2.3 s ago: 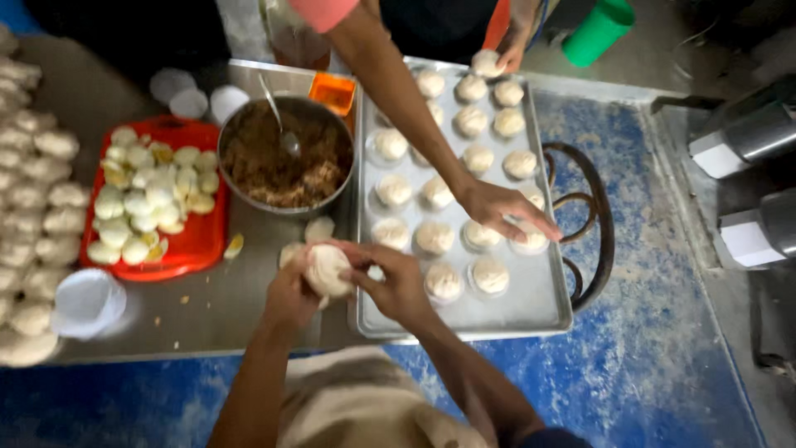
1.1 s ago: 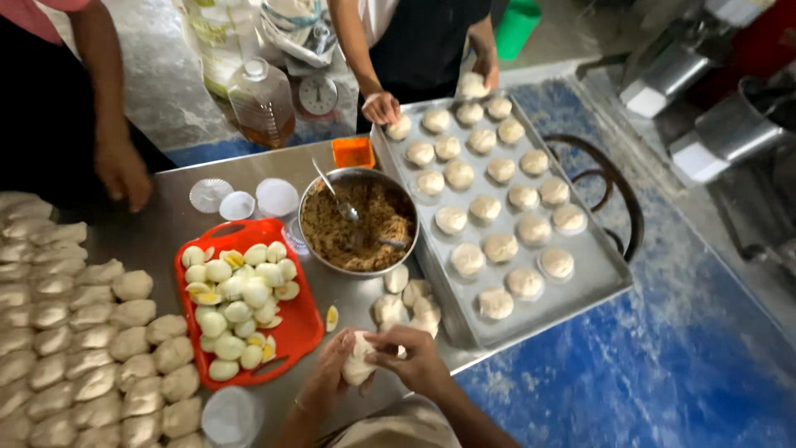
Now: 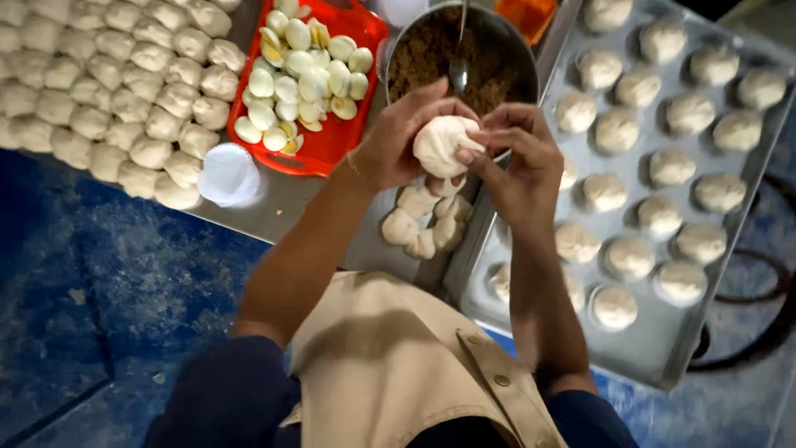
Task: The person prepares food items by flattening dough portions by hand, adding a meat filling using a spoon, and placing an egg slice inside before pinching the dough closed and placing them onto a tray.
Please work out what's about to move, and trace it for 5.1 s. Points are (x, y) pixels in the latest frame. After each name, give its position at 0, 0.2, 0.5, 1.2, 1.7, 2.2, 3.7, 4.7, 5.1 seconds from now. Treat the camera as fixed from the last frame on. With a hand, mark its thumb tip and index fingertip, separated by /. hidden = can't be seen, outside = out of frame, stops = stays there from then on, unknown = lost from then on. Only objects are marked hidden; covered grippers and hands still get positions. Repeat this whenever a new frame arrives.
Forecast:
pleated filled dough bun: (446, 146) (436, 168) (405, 210) (207, 241) (103, 161) (99, 134) (238, 122) (63, 95) (218, 155)
white fluted paper liner: hidden hidden hidden hidden (170, 159) (162, 149) (293, 125) hidden hidden
left hand: (436, 83)/(478, 119) (407, 102)/(452, 121) (406, 121)/(427, 139) (246, 164)/(319, 196) (189, 183)/(168, 183) (152, 169)/(162, 176) (185, 150)/(187, 136) (171, 67)/(213, 60) (249, 130)/(291, 136)
right hand: (463, 159)/(477, 142) (454, 164)/(462, 145) (427, 205)/(425, 166) (269, 271)/(248, 207) (178, 170)/(152, 136) (177, 147)/(178, 114) (313, 114)/(298, 110) (148, 152)/(154, 68) (240, 219)/(224, 144)

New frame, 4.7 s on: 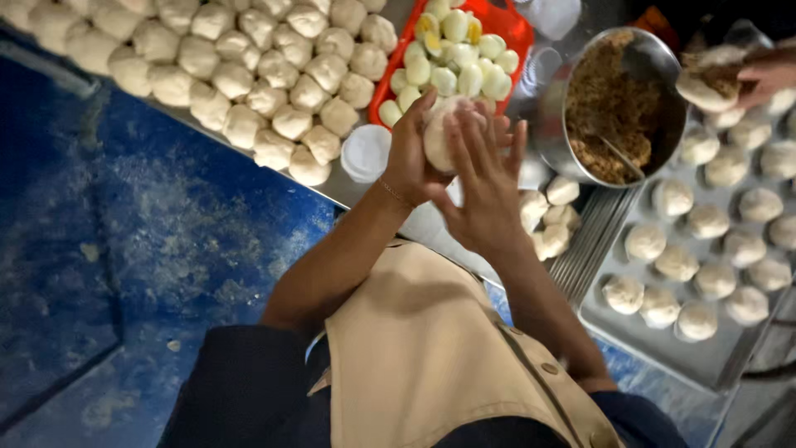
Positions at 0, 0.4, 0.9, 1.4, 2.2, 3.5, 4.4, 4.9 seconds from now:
pleated filled dough bun: (450, 134) (495, 196) (586, 333) (681, 345) (688, 336) stops
round dough wrapper: hidden hidden hidden hidden hidden (450, 206) (515, 217) (590, 229)
pleated filled dough bun: (696, 320) (696, 320) (696, 320) (662, 324) (660, 318) stops
left hand: (427, 87)/(477, 98) (454, 157)/(492, 175) (553, 273)/(546, 293) (644, 344)/(637, 306) (398, 201)/(374, 189) (381, 212)/(381, 201) (439, 253)/(472, 184) (476, 268)/(534, 198)
right hand: (437, 181)/(480, 112) (446, 245)/(488, 185) (544, 350)/(577, 302) (640, 331)/(673, 335) (607, 277)/(631, 261) (439, 208)/(461, 190) (456, 263)/(487, 183) (493, 288)/(521, 197)

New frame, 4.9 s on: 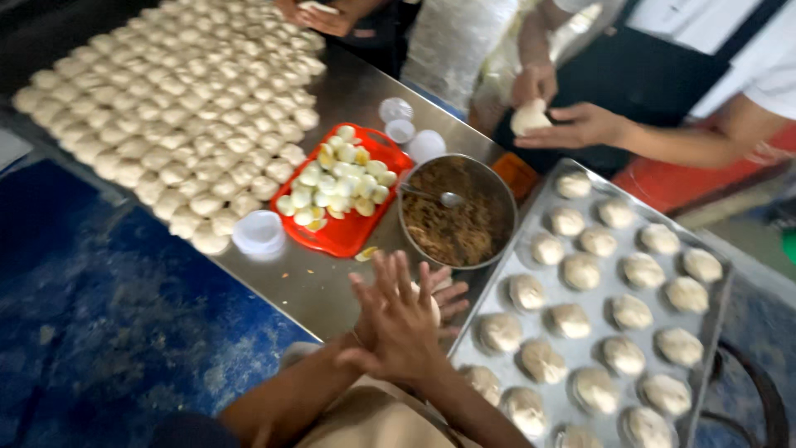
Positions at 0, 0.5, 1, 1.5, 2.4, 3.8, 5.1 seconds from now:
round dough wrapper: (429, 306) (407, 316) (366, 334) (375, 271) (358, 267) (390, 286) (376, 265)
left hand: (339, 341)/(370, 273) (323, 341)/(334, 274) (337, 266)/(390, 272) (355, 235)/(395, 235) (345, 205)/(408, 218) (354, 236)/(416, 239) (360, 292)/(398, 228)
right hand: (345, 355)/(365, 275) (326, 344)/(339, 271) (395, 270)/(386, 226) (279, 253)/(332, 193) (416, 210)/(430, 167) (434, 285)/(463, 262) (394, 281)/(379, 248)

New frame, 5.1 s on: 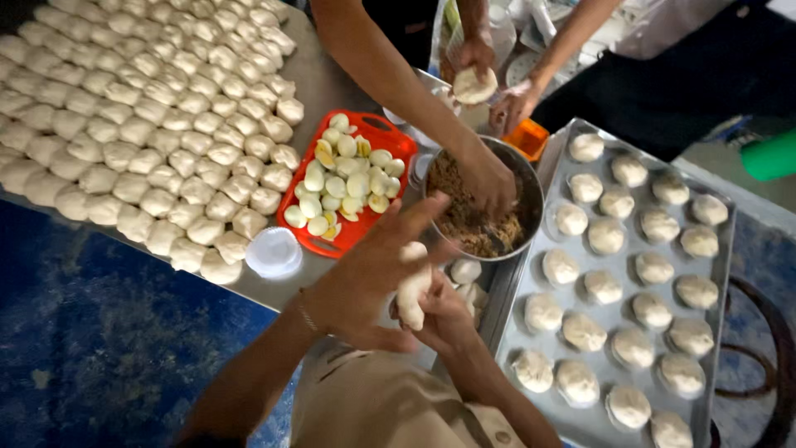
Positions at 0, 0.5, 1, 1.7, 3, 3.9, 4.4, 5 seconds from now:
round dough wrapper: (413, 286) (402, 276) (406, 283) (406, 284) (414, 229) (437, 252) (482, 224) (474, 218)
metal spoon: (495, 239) (495, 239) (492, 245) (491, 227) (494, 238) (511, 240) (513, 213) (500, 207)
left hand: (417, 340)/(441, 249) (392, 275)/(397, 272) (400, 281)/(406, 274) (405, 282)/(405, 277) (412, 231)/(416, 219) (426, 243)/(437, 241) (461, 211)/(480, 211) (472, 214)/(474, 213)
right hand: (429, 293)/(401, 254) (405, 304)/(416, 269) (497, 261)/(513, 259) (506, 250)/(506, 244) (501, 257)/(505, 261) (520, 268)/(524, 268) (524, 265)/(525, 244) (509, 271)/(507, 248)

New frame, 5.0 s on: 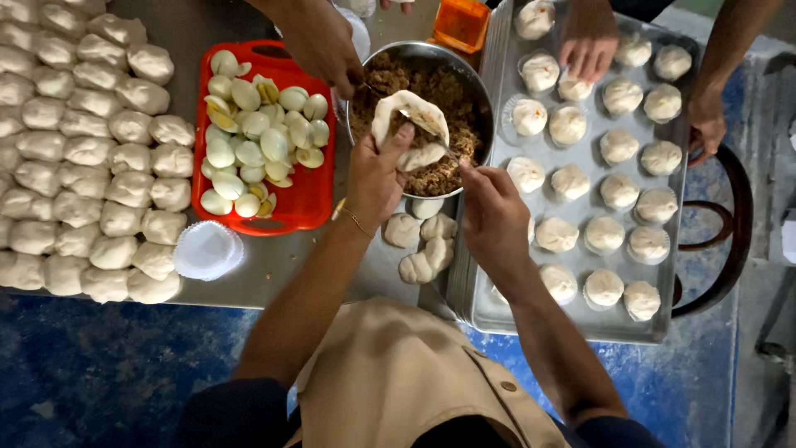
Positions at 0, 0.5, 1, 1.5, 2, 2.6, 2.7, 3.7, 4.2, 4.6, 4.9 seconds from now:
round dough wrapper: (410, 129) (381, 147) (371, 164) (383, 177) (367, 200) (388, 177) (398, 166) (395, 163) (365, 164) (315, 204) (283, 245)
metal spoon: (437, 137) (483, 130) (431, 123) hidden hidden (467, 153) (476, 151) (454, 164) (454, 179) stops
left hand: (406, 127)/(410, 121) (373, 148)/(379, 139) (368, 165)/(371, 147) (379, 187)/(379, 173) (362, 203)/(368, 182) (373, 174)/(387, 161) (380, 161)/(394, 147) (389, 152)/(395, 139) (357, 157)/(363, 148) (301, 202)/(307, 187) (270, 243)/(272, 229)
right hand: (470, 191)/(461, 165) (510, 164)/(510, 151) (439, 156)/(446, 149) (453, 158)/(460, 156) (434, 170)/(442, 173) (482, 167)/(483, 163) (493, 164)/(495, 157) (471, 192)/(472, 179) (475, 200)/(471, 189) (454, 192)/(454, 179) (368, 230)/(377, 233)

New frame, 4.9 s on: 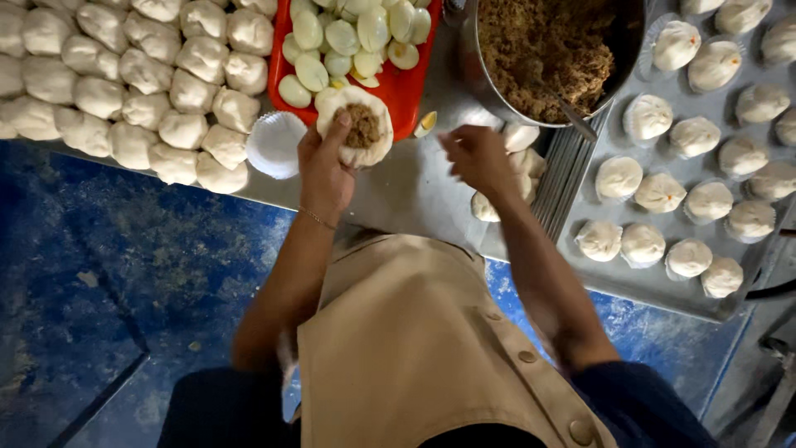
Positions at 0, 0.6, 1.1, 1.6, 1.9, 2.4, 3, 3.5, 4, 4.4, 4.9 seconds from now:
round dough wrapper: (354, 126) (337, 131) (337, 132) (343, 149) (368, 150) (408, 169) (491, 187) (599, 216) (602, 217) (604, 232) (570, 211)
boiled egg slice: (425, 123) (416, 137) (421, 126) (413, 134) (447, 167) (470, 190) (569, 193) (661, 224) (625, 227) (617, 233) (589, 220)
left hand: (343, 118)/(345, 104) (311, 124)/(326, 111) (308, 123)/(324, 109) (315, 131)/(335, 121) (345, 127)/(366, 123) (391, 148)/(414, 142) (475, 167)/(491, 155) (589, 203)/(599, 188) (618, 221)/(603, 196) (611, 234)/(605, 206) (586, 219)/(582, 190)
right hand: (443, 134)/(449, 142) (413, 119)/(426, 116) (419, 118)/(429, 121) (407, 131)/(418, 130) (442, 172)/(446, 165) (466, 194)/(465, 179) (566, 198)/(563, 182) (646, 218)/(665, 204) (637, 241)/(646, 235) (625, 265)/(643, 219) (592, 226)/(605, 213)

